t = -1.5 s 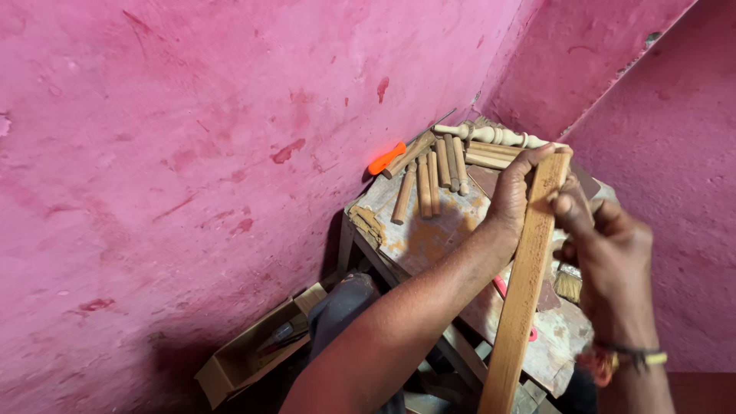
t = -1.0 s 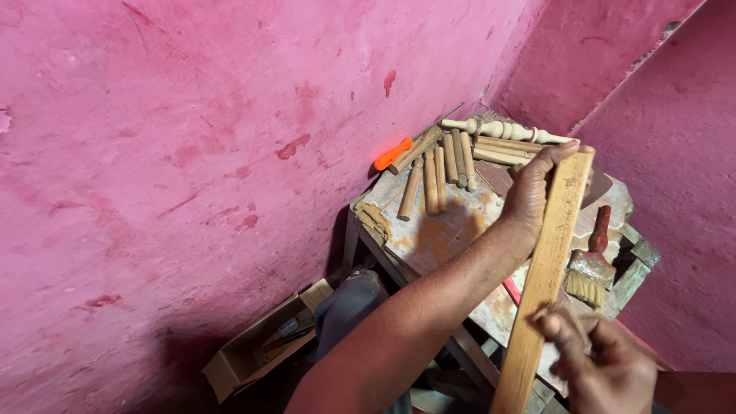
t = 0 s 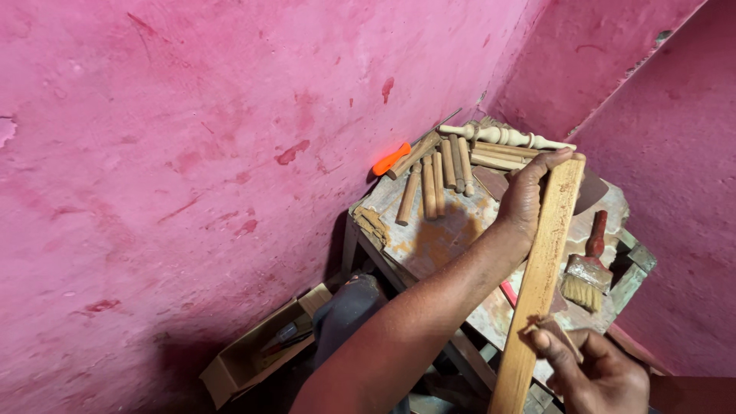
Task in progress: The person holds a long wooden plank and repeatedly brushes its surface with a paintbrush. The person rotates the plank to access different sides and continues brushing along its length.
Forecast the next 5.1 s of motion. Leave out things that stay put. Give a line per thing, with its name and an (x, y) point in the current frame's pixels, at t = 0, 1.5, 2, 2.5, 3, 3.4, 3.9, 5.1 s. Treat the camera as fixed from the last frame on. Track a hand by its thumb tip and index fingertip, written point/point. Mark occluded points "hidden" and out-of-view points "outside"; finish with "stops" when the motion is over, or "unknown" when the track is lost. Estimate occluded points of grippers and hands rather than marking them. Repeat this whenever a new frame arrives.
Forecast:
long wooden plank: (539, 284) (528, 275) (537, 271) (536, 273) (543, 271) (550, 274) (549, 276) (591, 286)
red-handled paintbrush: (590, 266) (590, 266) (590, 266) (590, 266) (592, 268) (592, 269) (667, 272) (716, 192)
small folded sandpaper: (552, 336) (549, 258) (552, 260) (553, 268) (553, 268) (553, 268) hidden hidden
left hand: (564, 152)/(577, 162) (548, 153)/(568, 162) (560, 154)/(581, 160) (560, 156)/(579, 161) (557, 161)/(592, 172) (568, 172)/(604, 193) (579, 173)/(593, 179) (613, 182)/(628, 185)
right hand: (541, 334)/(543, 337) (547, 258)/(553, 264) (548, 261)/(560, 267) (596, 255)/(596, 254) (585, 287)/(609, 275) (589, 287)/(612, 290) (637, 278)/(642, 261) (707, 196)/outside

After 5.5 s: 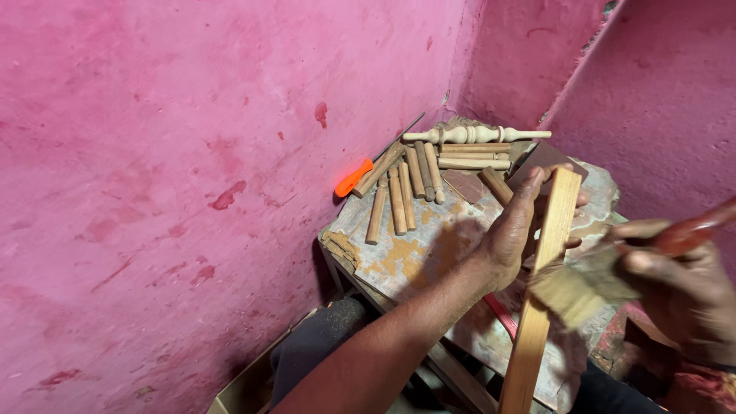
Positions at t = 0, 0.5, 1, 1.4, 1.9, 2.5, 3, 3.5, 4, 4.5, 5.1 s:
long wooden plank: (541, 293) (540, 294) (496, 307) (502, 306) (510, 299) (526, 300) (520, 296) (502, 292) (508, 286) (481, 281) (463, 266)
red-handled paintbrush: (621, 265) (688, 195) (465, 307) (466, 316) (573, 256) (556, 264) (583, 248) (543, 264) (590, 232) (637, 231) (624, 242)
left hand: (533, 169)/(572, 172) (516, 170)/(565, 171) (475, 182)/(511, 184) (510, 187)/(520, 187) (472, 159)/(520, 172) (485, 153)/(538, 170) (477, 154)/(533, 170) (470, 162)/(513, 172) (473, 161)/(523, 168) (507, 161)/(501, 160) (479, 140)/(497, 150)
right hand: (638, 259)/(627, 244) (711, 191)/(726, 170) (475, 302)/(477, 278) (533, 297)/(528, 257) (619, 257)/(632, 229) (591, 250)/(612, 227) (602, 256)/(633, 230) (563, 270)/(582, 246) (613, 234)/(634, 210) (660, 230)/(682, 211) (655, 249)/(664, 224)

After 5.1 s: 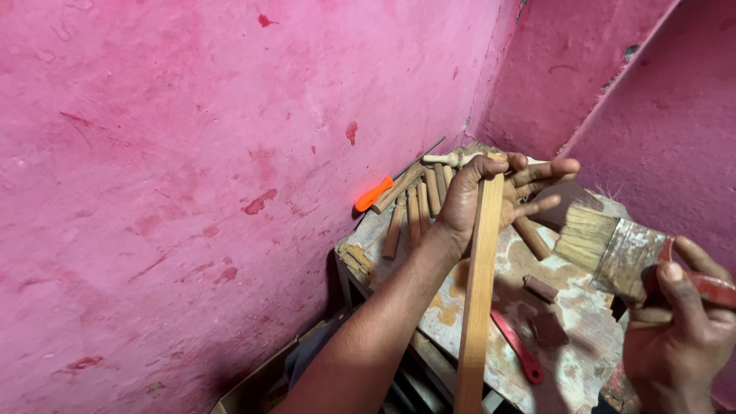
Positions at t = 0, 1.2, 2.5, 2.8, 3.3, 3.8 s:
long wooden plank: (481, 282) (516, 288) (508, 274) (506, 274) (500, 263) (497, 258)
red-handled paintbrush: (635, 262) (623, 315) (590, 300) (593, 301) (606, 303) (606, 303)
left hand: (501, 165)/(518, 175) (530, 182)/(561, 201) (500, 182)/(533, 212) (501, 179)/(530, 209) (501, 175)/(521, 205) (502, 174)/(493, 180)
right hand: (669, 278)/(678, 254) (635, 311)/(632, 298) (585, 299)/(607, 316) (587, 301)/(609, 321) (556, 301)/(547, 294) (494, 308)/(498, 289)

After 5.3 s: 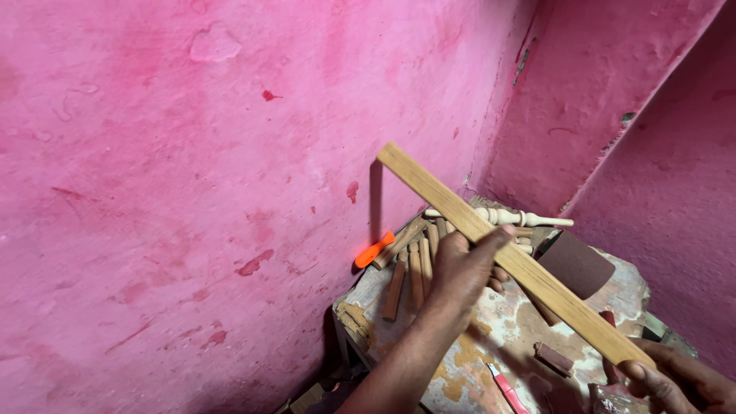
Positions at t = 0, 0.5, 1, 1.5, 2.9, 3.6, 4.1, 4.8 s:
long wooden plank: (512, 258) (562, 261) (582, 282) (597, 287) (605, 295) (591, 294) (598, 284) (590, 284)
left hand: (507, 229)/(503, 243) (491, 219)/(504, 232) (535, 258)/(546, 254) (536, 245)/(534, 247) (567, 288)/(563, 271) (572, 277)/(558, 273) (488, 207)/(503, 220) (522, 230)/(523, 236)
right hand: (630, 356)/(631, 341) (690, 335)/(722, 317) outside/(708, 340) outside/(729, 353) outside/(735, 343) (702, 336)/(701, 342) (727, 348)/(717, 349) (717, 353)/(728, 348)

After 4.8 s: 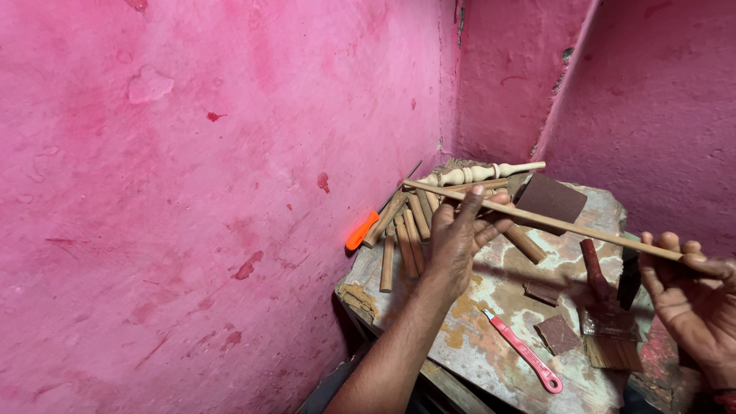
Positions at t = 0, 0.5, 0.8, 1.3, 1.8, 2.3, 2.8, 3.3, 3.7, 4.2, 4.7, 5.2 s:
long wooden plank: (558, 224) (559, 231) (555, 232) (536, 227) (516, 221) (512, 243) (509, 249) (473, 297) (486, 303) (507, 302) (501, 319) (502, 320)
small folded sandpaper: (542, 293) (542, 293) (542, 293) (542, 293) (542, 293) (542, 293) (542, 293) (542, 293) (542, 293) (539, 299) (524, 284) (466, 330)
left hand: (479, 188)/(486, 193) (518, 220)/(515, 205) (534, 226)/(534, 214) (546, 225)/(539, 203) (512, 204)/(509, 207) (521, 212)/(512, 223) (509, 208)/(512, 231) (479, 185)/(453, 163) (483, 199)/(458, 166) (494, 213)/(474, 167) (480, 183)/(470, 178) (477, 177)/(477, 172)
right hand: (689, 262)/(698, 255) (662, 269)/(665, 241) (650, 268)/(649, 244) (642, 256)/(626, 252) (653, 352)/(575, 334) (614, 286)/(594, 291) (524, 322)/(533, 335) outside (554, 304)/(556, 296) (536, 301)/(535, 279) (550, 284)/(533, 265) (496, 329)/(490, 311)

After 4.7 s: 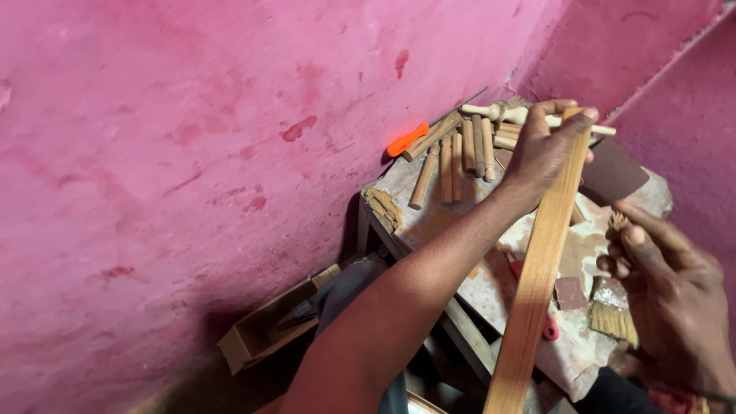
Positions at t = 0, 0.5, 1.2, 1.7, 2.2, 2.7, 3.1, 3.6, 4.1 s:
small folded sandpaper: (619, 224) (554, 247) (527, 272) (535, 240) (548, 216) (530, 322) (557, 212) (568, 167) (554, 267)
left hand: (596, 110)/(573, 106) (590, 103)/(583, 101) (564, 98)/(577, 96) (548, 109)/(566, 105) (553, 118)/(572, 115) (559, 118)/(575, 114) (556, 116)/(572, 108) (560, 117)/(578, 110) (571, 118)/(587, 114)
right hand: (633, 235)/(619, 213) (565, 260)/(562, 242) (542, 283)/(540, 270) (541, 247)/(542, 235) (560, 220)/(558, 213) (543, 321)/(542, 319) (570, 216)/(570, 206) (579, 171)/(580, 163) (568, 278)/(567, 271)

